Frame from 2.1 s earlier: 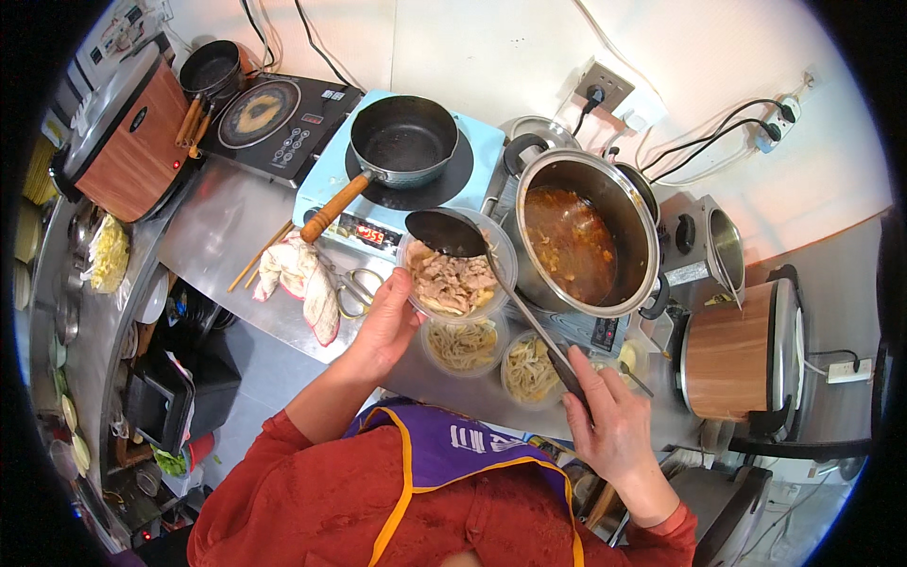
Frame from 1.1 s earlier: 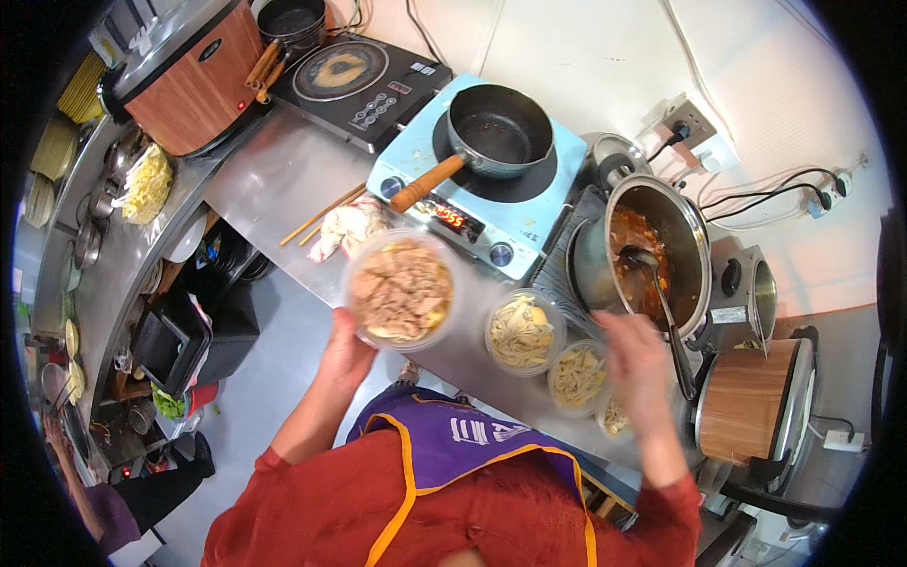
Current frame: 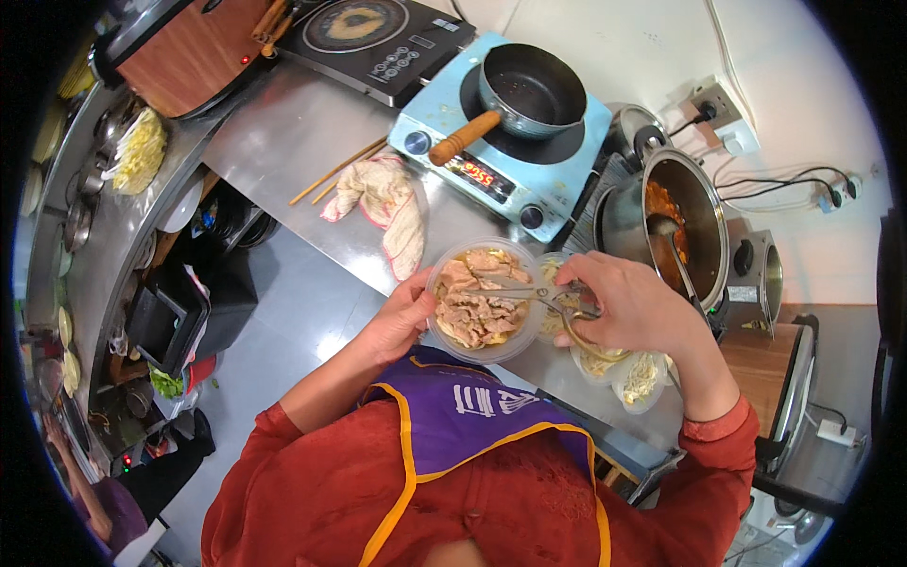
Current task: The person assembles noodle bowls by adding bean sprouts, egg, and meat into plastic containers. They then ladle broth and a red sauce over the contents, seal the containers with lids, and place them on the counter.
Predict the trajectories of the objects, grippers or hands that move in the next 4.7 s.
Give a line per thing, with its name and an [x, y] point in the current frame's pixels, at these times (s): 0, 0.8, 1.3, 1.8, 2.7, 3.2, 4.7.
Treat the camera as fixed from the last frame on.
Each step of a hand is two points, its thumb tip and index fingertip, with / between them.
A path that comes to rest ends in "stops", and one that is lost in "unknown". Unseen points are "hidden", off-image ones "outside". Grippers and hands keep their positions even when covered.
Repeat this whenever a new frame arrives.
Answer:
clear plastic container of meat and noodles: [483, 299] [522, 291] [541, 296] [581, 295] [574, 279] [572, 275] [533, 277]
metal kitchen scissors: [543, 293] [565, 288] [615, 283] [727, 291] [672, 296] [680, 295] [652, 274]
left hand: [426, 292]/[458, 271] [474, 283]/[495, 265] [490, 283]/[512, 264] [538, 267]/[553, 265] [519, 259]/[540, 261] [516, 263]/[535, 252] [472, 272]/[498, 259]
right hand: [566, 333]/[570, 281] [585, 308]/[580, 278] [639, 314]/[640, 282] [719, 327]/[734, 292] [689, 332]/[694, 290] [690, 329]/[696, 293] [646, 313]/[660, 282]

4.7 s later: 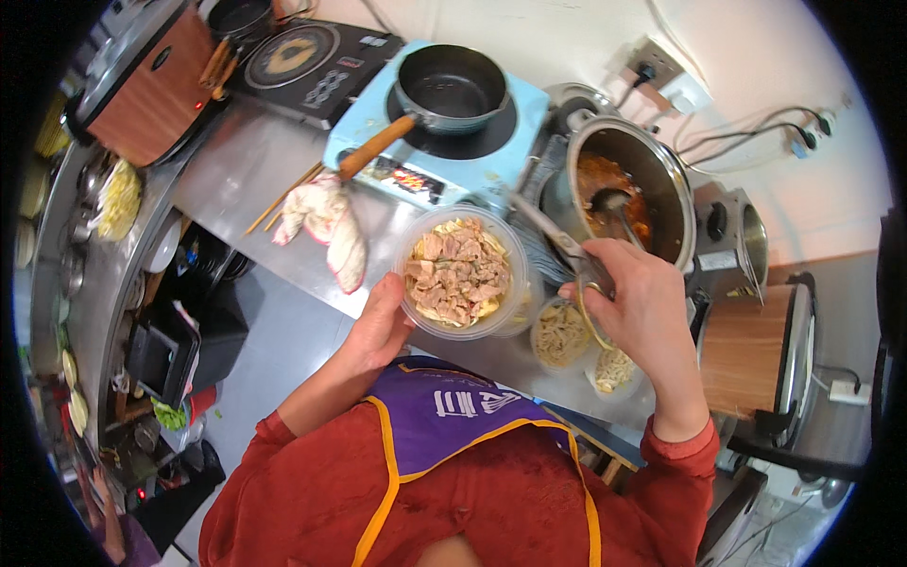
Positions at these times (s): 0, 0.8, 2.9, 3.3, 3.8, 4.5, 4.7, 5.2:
clear plastic container of meat and noodles: [459, 272] [356, 264] [503, 258] [506, 257] [504, 254] [500, 251] [500, 247] [457, 249]
metal kitchen scissors: [571, 249] [369, 312] [576, 315] [577, 318] [608, 275] [609, 289] [603, 286] [572, 295]
left hand: [387, 274]/[429, 259] [282, 284]/[330, 257] [437, 250]/[467, 243] [440, 252]/[472, 242] unknown
right hand: [577, 294]/[587, 257] [434, 339]/[418, 294] [600, 349]/[593, 307] [595, 353]/[598, 320] [621, 322]/[627, 280] [634, 331]/[631, 292] [629, 332]/[627, 289] [600, 340]/[597, 294]

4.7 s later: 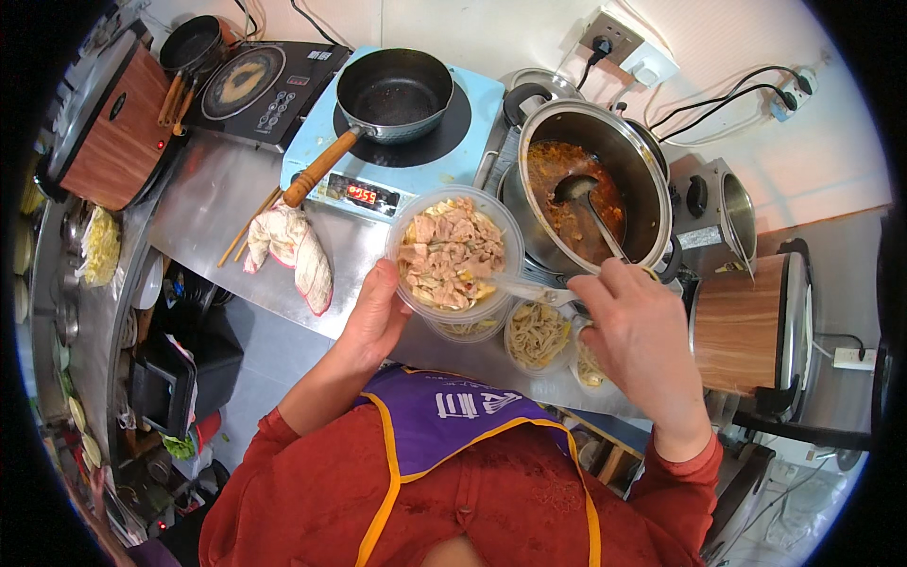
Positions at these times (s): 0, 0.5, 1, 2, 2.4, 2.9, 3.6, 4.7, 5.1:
clear plastic container of meat and noodles: [453, 255] [411, 262] [255, 317] [457, 260] [460, 248] [454, 231] [461, 227] [464, 235] [472, 234]
metal ladle with black handle: [608, 237] [608, 237] [608, 237] [649, 242] [650, 243] [593, 264] [649, 229] [631, 232] [637, 240]
metal kitchen scissors: [550, 296] [525, 310] [373, 270] hidden hidden [387, 294] stops
left hand: [376, 260]/[423, 241] [323, 281]/[382, 248] [210, 346]/[236, 319] [395, 260]/[424, 246] [398, 248]/[430, 239] [395, 230]/[430, 220] [384, 225]/[427, 220] [390, 234]/[431, 232] [406, 235]/[436, 228]
right hand: [597, 334]/[587, 290] [561, 348]/[550, 301] [370, 292]/[379, 284] [689, 274]/[679, 281] [708, 277]/[691, 284] [700, 315]/[660, 303] [679, 261]/[665, 248] [677, 258]/[655, 247] [725, 290]/[685, 271]

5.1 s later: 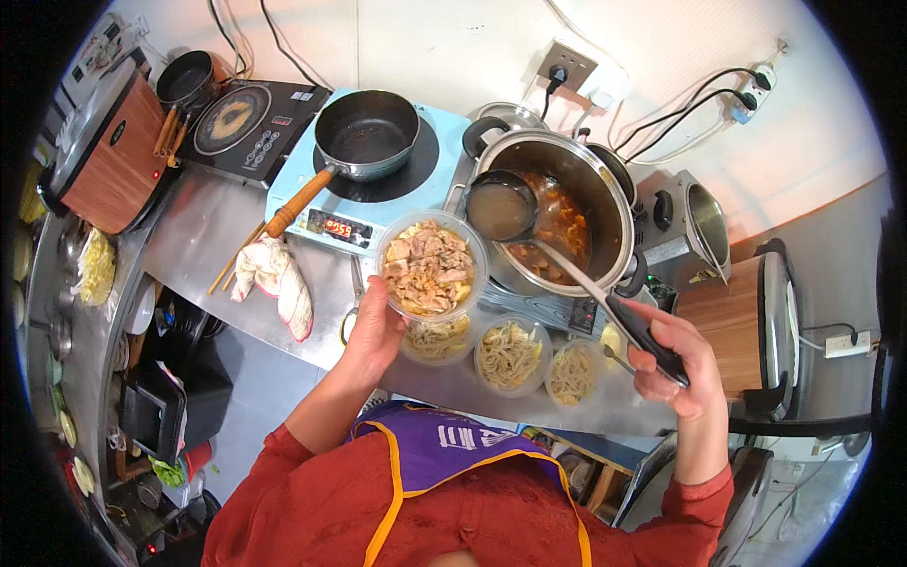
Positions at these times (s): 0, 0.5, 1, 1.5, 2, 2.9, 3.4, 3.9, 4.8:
clear plastic container of meat and noodles: [431, 266] [427, 266] [385, 250] [364, 251] [366, 252] [369, 253] [369, 254] [378, 261] [413, 265]
metal ladle with black handle: [574, 274] [521, 302] [674, 211] [623, 201] [618, 205] [619, 207] [629, 206] [669, 195] [606, 268]
left hand: [369, 274]/[402, 260] [368, 272]/[397, 256] [315, 268]/[356, 243] [302, 271]/[340, 245] unknown
right hand: [660, 323]/[623, 303] [576, 403]/[575, 347] [683, 255]/[676, 235] [623, 217]/[620, 219] [628, 215]/[623, 218] [625, 212]/[622, 218] [645, 216]/[639, 219] [699, 215]/[693, 226] [656, 296]/[630, 288]

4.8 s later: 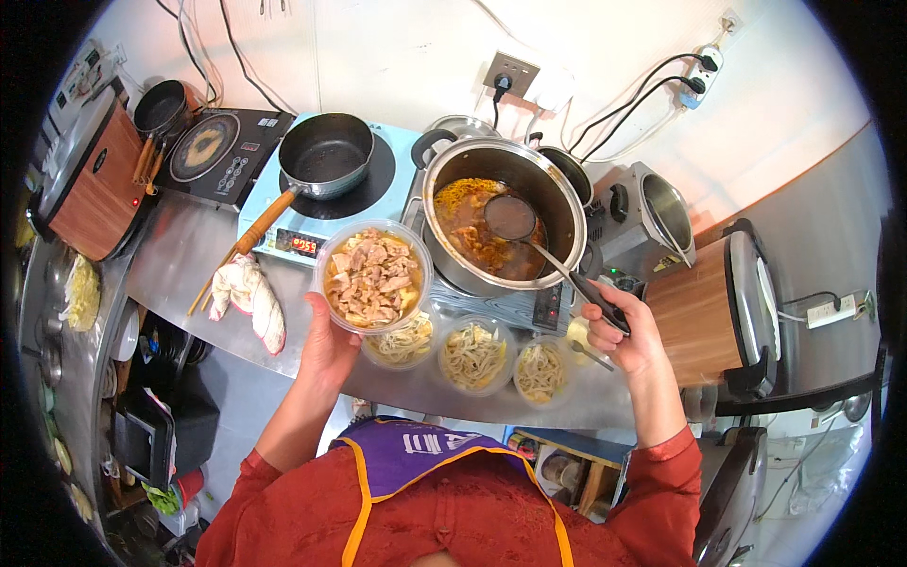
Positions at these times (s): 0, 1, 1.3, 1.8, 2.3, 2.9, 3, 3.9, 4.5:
clear plastic container of meat and noodles: [373, 276] [369, 268] [375, 256] [433, 203] [453, 179] [454, 176] [455, 177] [424, 198] [411, 202]
metal ladle with black handle: [554, 264] [450, 281] [488, 261] [597, 245] [608, 254] [600, 255] [600, 254] [574, 236] [518, 214]
left hand: [302, 294]/[348, 273] [307, 281]/[342, 264] [312, 267]/[349, 252] [377, 192]/[398, 195] [415, 159]/[419, 168] [418, 156]/[418, 165] [421, 157]/[421, 164] [363, 189]/[390, 197] [345, 200]/[379, 199]
right hand: [607, 285]/[581, 280] [539, 332]/[509, 308] [598, 306]/[550, 291] [669, 293]/[637, 276] [665, 293]/[635, 278] [657, 291]/[627, 280] [657, 290]/[626, 279] [669, 288]/[625, 272] [611, 269]/[571, 244]

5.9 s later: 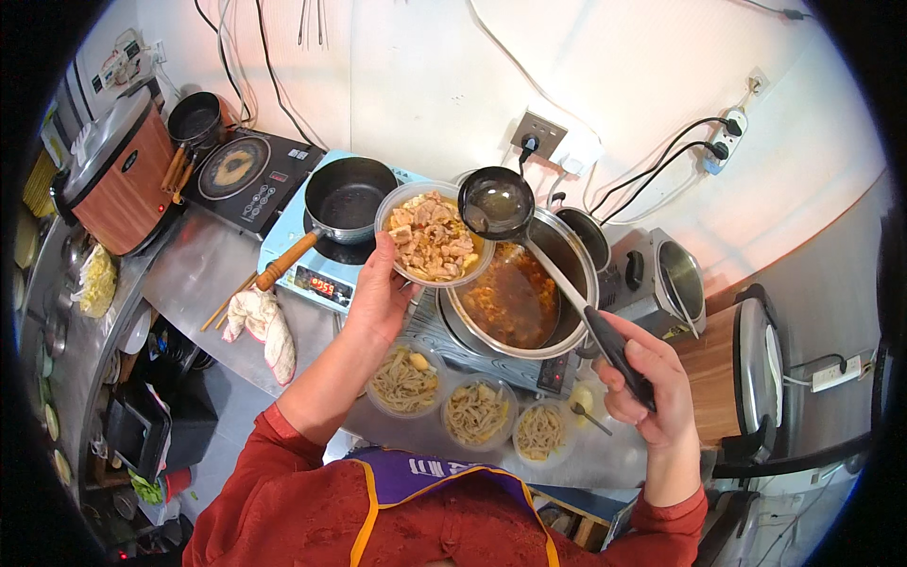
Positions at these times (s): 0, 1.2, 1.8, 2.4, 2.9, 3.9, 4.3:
clear plastic container of meat and noodles: [435, 234] [427, 388] [480, 410] [518, 413] [539, 410] [548, 405] [552, 402]
small steel spoon: [590, 418] [585, 416] [573, 405] [602, 412] [597, 414] stops
left hand: [378, 231]/[405, 233] [358, 375]/[405, 368] [432, 399]/[463, 382] [474, 395]/[497, 390] [501, 392]/[519, 390] [516, 395]/[523, 390] [522, 386]/[529, 385]
right hand: [635, 345]/[603, 316] [601, 426]/[598, 436] [587, 416]/[587, 413] [627, 431]/[626, 423] [618, 425]/[625, 416] [629, 378]/[625, 373] [650, 383]/[645, 379]

